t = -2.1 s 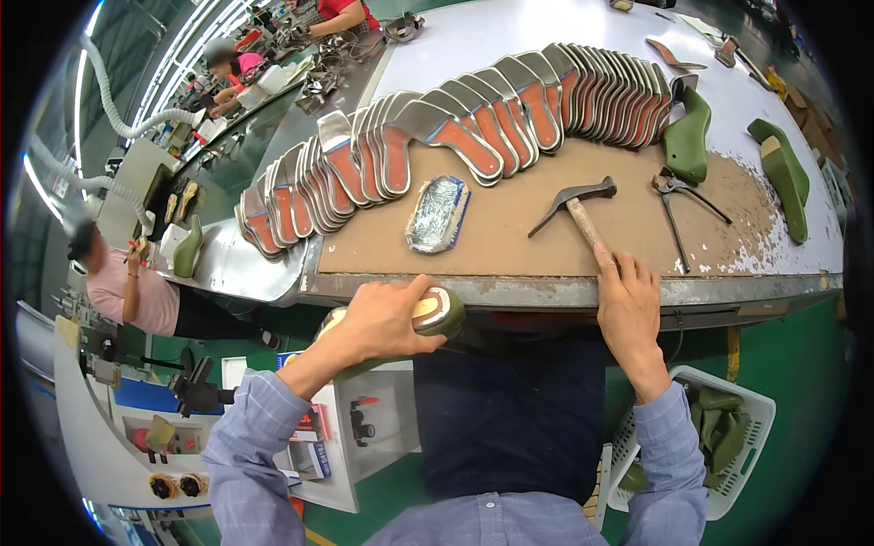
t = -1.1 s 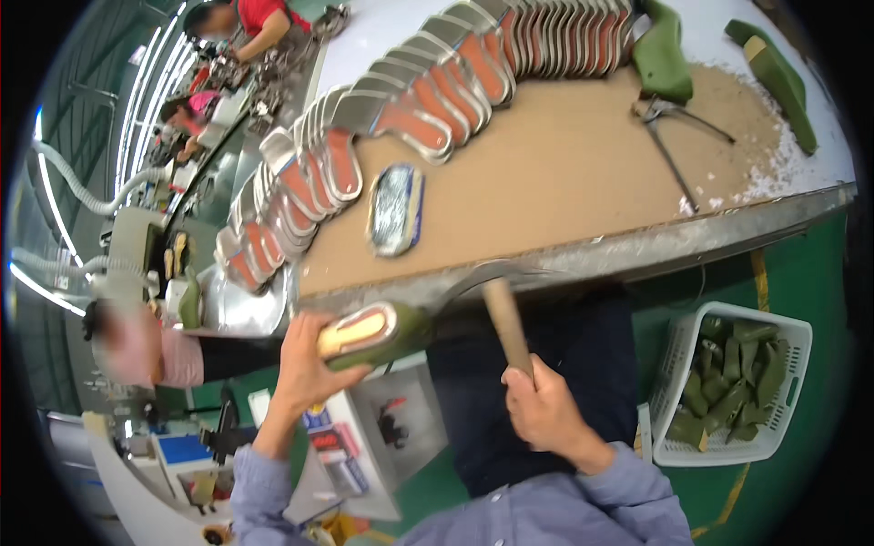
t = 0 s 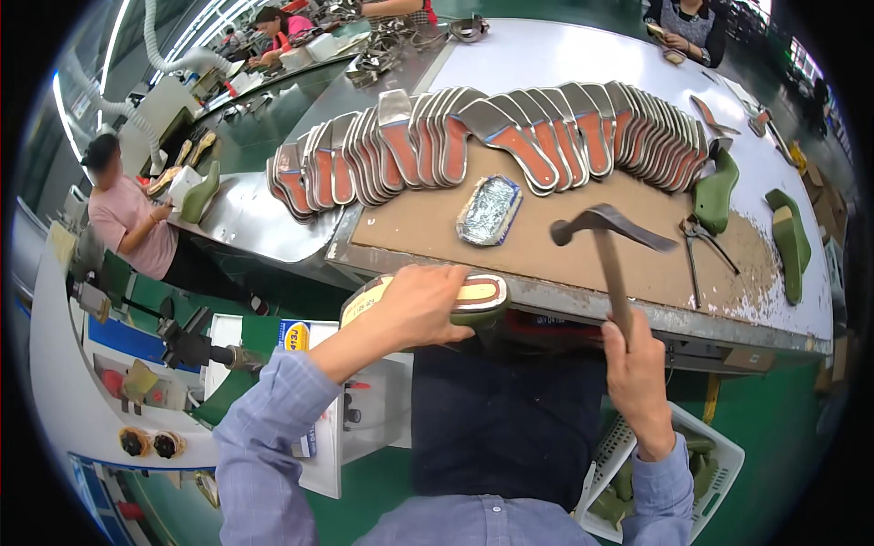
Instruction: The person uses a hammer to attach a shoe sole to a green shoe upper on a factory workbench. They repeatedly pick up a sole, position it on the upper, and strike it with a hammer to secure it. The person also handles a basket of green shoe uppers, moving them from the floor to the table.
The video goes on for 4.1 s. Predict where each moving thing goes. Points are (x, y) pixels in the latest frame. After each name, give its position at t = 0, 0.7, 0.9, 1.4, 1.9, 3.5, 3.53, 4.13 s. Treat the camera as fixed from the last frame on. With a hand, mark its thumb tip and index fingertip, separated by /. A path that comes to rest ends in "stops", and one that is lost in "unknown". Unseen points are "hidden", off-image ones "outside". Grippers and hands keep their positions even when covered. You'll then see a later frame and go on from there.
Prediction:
wooden-handled hammer: (609, 266) (608, 242) (608, 240) (620, 251) stops
green shoe last: (430, 311) (232, 227) (238, 212) (249, 206) stops
green shoe last: (714, 191) (714, 191) (714, 191) (714, 191) (742, 209) (463, 320) (461, 319) (456, 315)
orange and silver insole: (508, 141) (508, 141) (508, 141) (511, 146) (503, 57) (442, 300) (443, 298) (438, 294)
left hand: (465, 334)/(460, 273) (236, 227)/(226, 237) (246, 231)/(230, 233) (530, 153)/(490, 127) (512, 93)/(497, 80) (492, 213)/(493, 207) (491, 214)/(491, 210) (503, 213)/(505, 208)
right hand: (599, 331)/(610, 320) (639, 287)/(649, 267) (638, 288)/(649, 267) (688, 222)/(725, 204) (753, 221)/(750, 211) (477, 321)/(470, 290) stops

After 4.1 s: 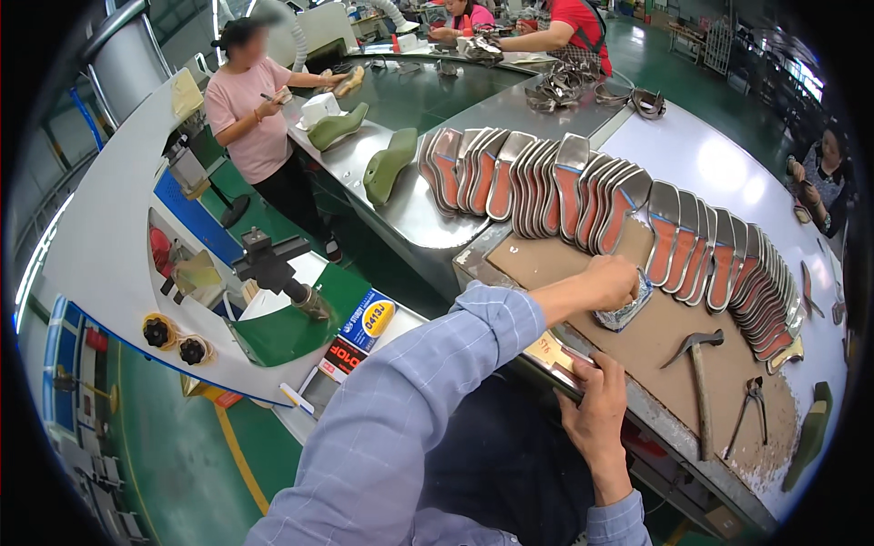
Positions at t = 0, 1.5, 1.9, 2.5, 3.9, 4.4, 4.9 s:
wooden-handled hammer: (701, 382) (721, 402) (698, 430) (673, 414) (789, 394) (695, 415) (655, 415)
left hand: (626, 301)/(629, 297) (584, 369)/(585, 363) (580, 369)/(581, 363) (592, 376)/(586, 369) (556, 391)/(572, 355) stops
right hand: (561, 390)/(582, 366) (690, 450)/(707, 429) (664, 480)/(690, 450) (648, 478)/(675, 447) (733, 466)/(776, 433) (659, 474)/(690, 442) (623, 470)/(655, 440)

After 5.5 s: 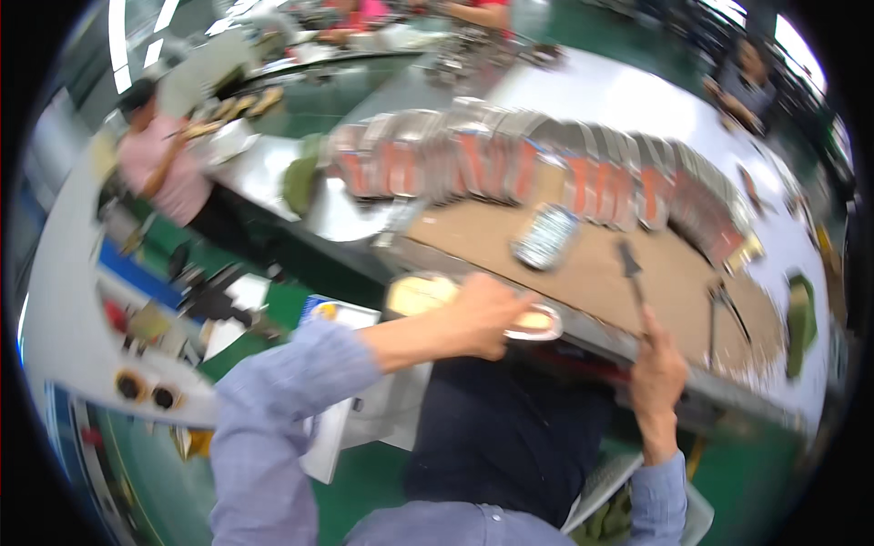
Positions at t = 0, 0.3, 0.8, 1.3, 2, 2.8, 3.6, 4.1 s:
wooden-handled hammer: (638, 289) (650, 291) (655, 293) (660, 298) (644, 290) (649, 305) stops
green shoe last: (478, 334) (415, 200) (308, 230) (308, 177) (310, 153) stops
green shoe last: (799, 332) (799, 332) (799, 332) (799, 332) (799, 332) (797, 347) (764, 314) (574, 320)
orange and silver insole: hidden (346, 164) (346, 164) (346, 164) (333, 156) (519, 167) (653, 301) (646, 292)
left hand: (491, 340)/(526, 298) (427, 189)/(418, 151) (320, 253)/(299, 262) (312, 193)/(286, 197) (313, 163)/(310, 158) (468, 235)/(461, 208) (594, 286)/(610, 286) (543, 300)/(583, 294)
right hand: (647, 344)/(648, 312) (656, 337)/(653, 318) (662, 339)/(659, 324) (659, 341)/(659, 321) (646, 335)/(647, 323) (787, 377)/(801, 381) (774, 338)/(758, 335) (793, 402)/(795, 401)

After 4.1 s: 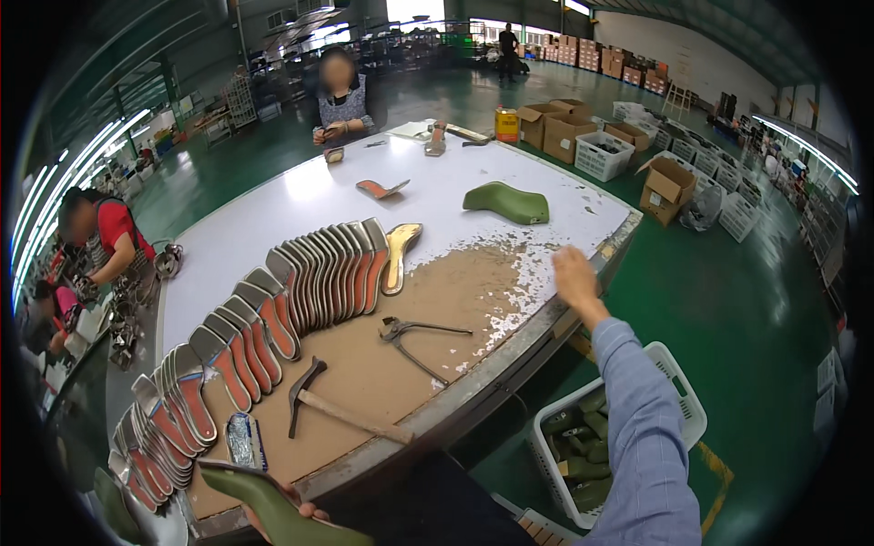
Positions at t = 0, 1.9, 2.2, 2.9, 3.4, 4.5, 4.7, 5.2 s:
green shoe last: (280, 509) outside outside outside outside (269, 541) (266, 545) outside
orange and silver insole: (259, 475) hidden outside outside (236, 545) (236, 541) (234, 544) outside
left hand: (254, 518)/(269, 485) outside/(291, 530) outside/(189, 520) outside (205, 515)/(195, 499) (245, 445)/(242, 441) (236, 446)/(235, 438) (267, 522)/(262, 515)
right hand: (555, 258)/(559, 251) (430, 484)/(413, 463) outside/(282, 519) (290, 542)/(251, 526) (293, 541)/(258, 524) (292, 540)/(260, 525) (292, 541)/(259, 526) (310, 493)/(288, 467)

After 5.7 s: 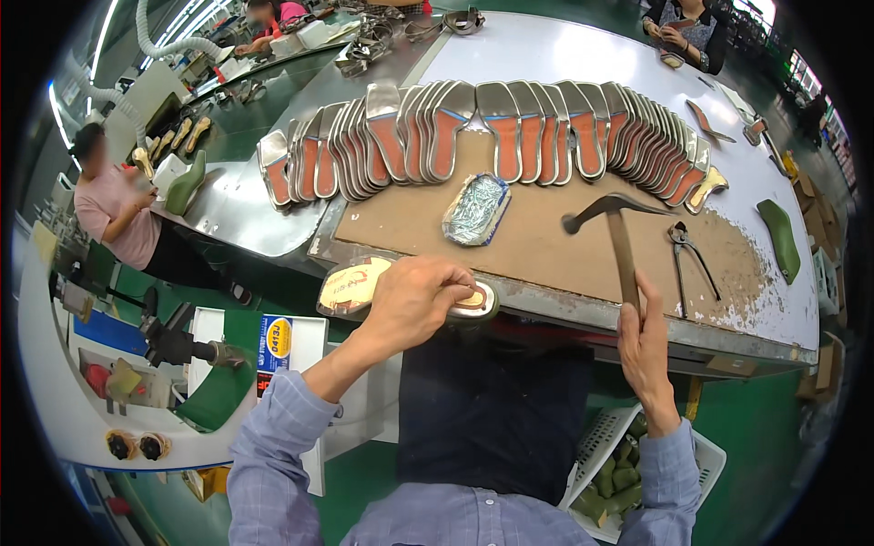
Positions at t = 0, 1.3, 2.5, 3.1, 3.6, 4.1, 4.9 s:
wooden-handled hammer: (623, 257) (561, 291) (545, 324) (549, 328) (573, 322) (553, 316) (588, 312)
left hand: (462, 291)/(462, 287) (468, 297)/(468, 290) (467, 303)/(467, 292) (464, 286)/(468, 281) (462, 293)/(466, 291) (469, 296)/(468, 291) (453, 323)/(444, 278)
right hand: (626, 308)/(632, 274) (587, 370)/(594, 321) (561, 392)/(568, 348) (561, 390)/(570, 347) (580, 386)/(589, 344) (574, 379)/(581, 336) (598, 381)/(616, 342)

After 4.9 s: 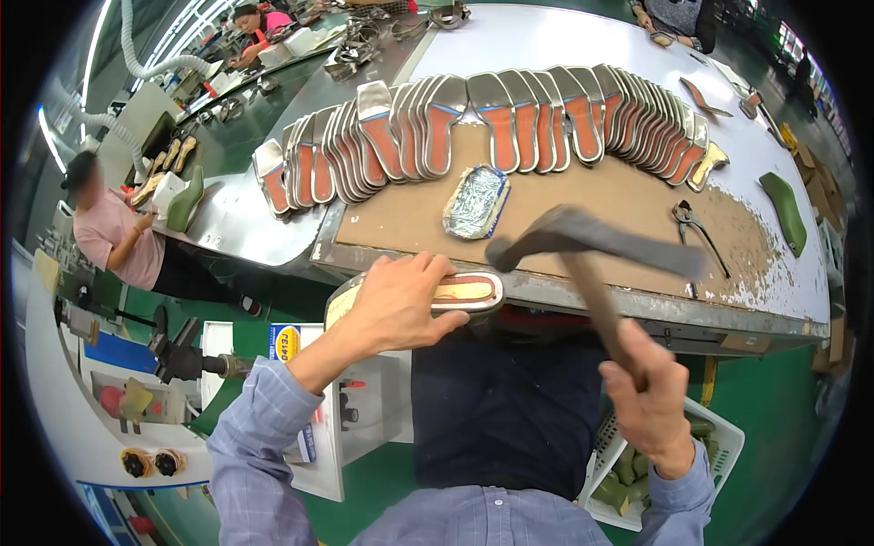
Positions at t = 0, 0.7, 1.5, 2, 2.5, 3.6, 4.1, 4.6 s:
wooden-handled hammer: (594, 298) (550, 300) (537, 311) (570, 247) (628, 228) (626, 242) stops
green shoe last: (421, 311) (417, 318) (420, 312) (415, 317) (199, 158) (226, 204) stops
green shoe last: (784, 212) (784, 212) (784, 212) (784, 212) (784, 212) (784, 212) (774, 249) (755, 297)
orange and silver insole: (414, 293) (411, 300) (410, 294) (404, 296) (215, 170) hidden hidden hidden
orange and silver insole: (496, 123) (496, 123) (496, 123) (496, 123) (496, 123) (434, 53) (477, 256) (521, 329)
left hand: (459, 319)/(447, 274) (466, 320)/(440, 281) (467, 315)/(439, 274) (460, 328)/(451, 272) (192, 173)/(185, 177) (440, 89)/(419, 74) (473, 267)/(473, 263) (527, 324)/(520, 297)
right hand: (609, 369)/(625, 326) (557, 358)/(571, 324) (537, 359)/(553, 329) (593, 307)/(592, 274) (637, 276)/(638, 247) (744, 240)/(764, 229) unknown

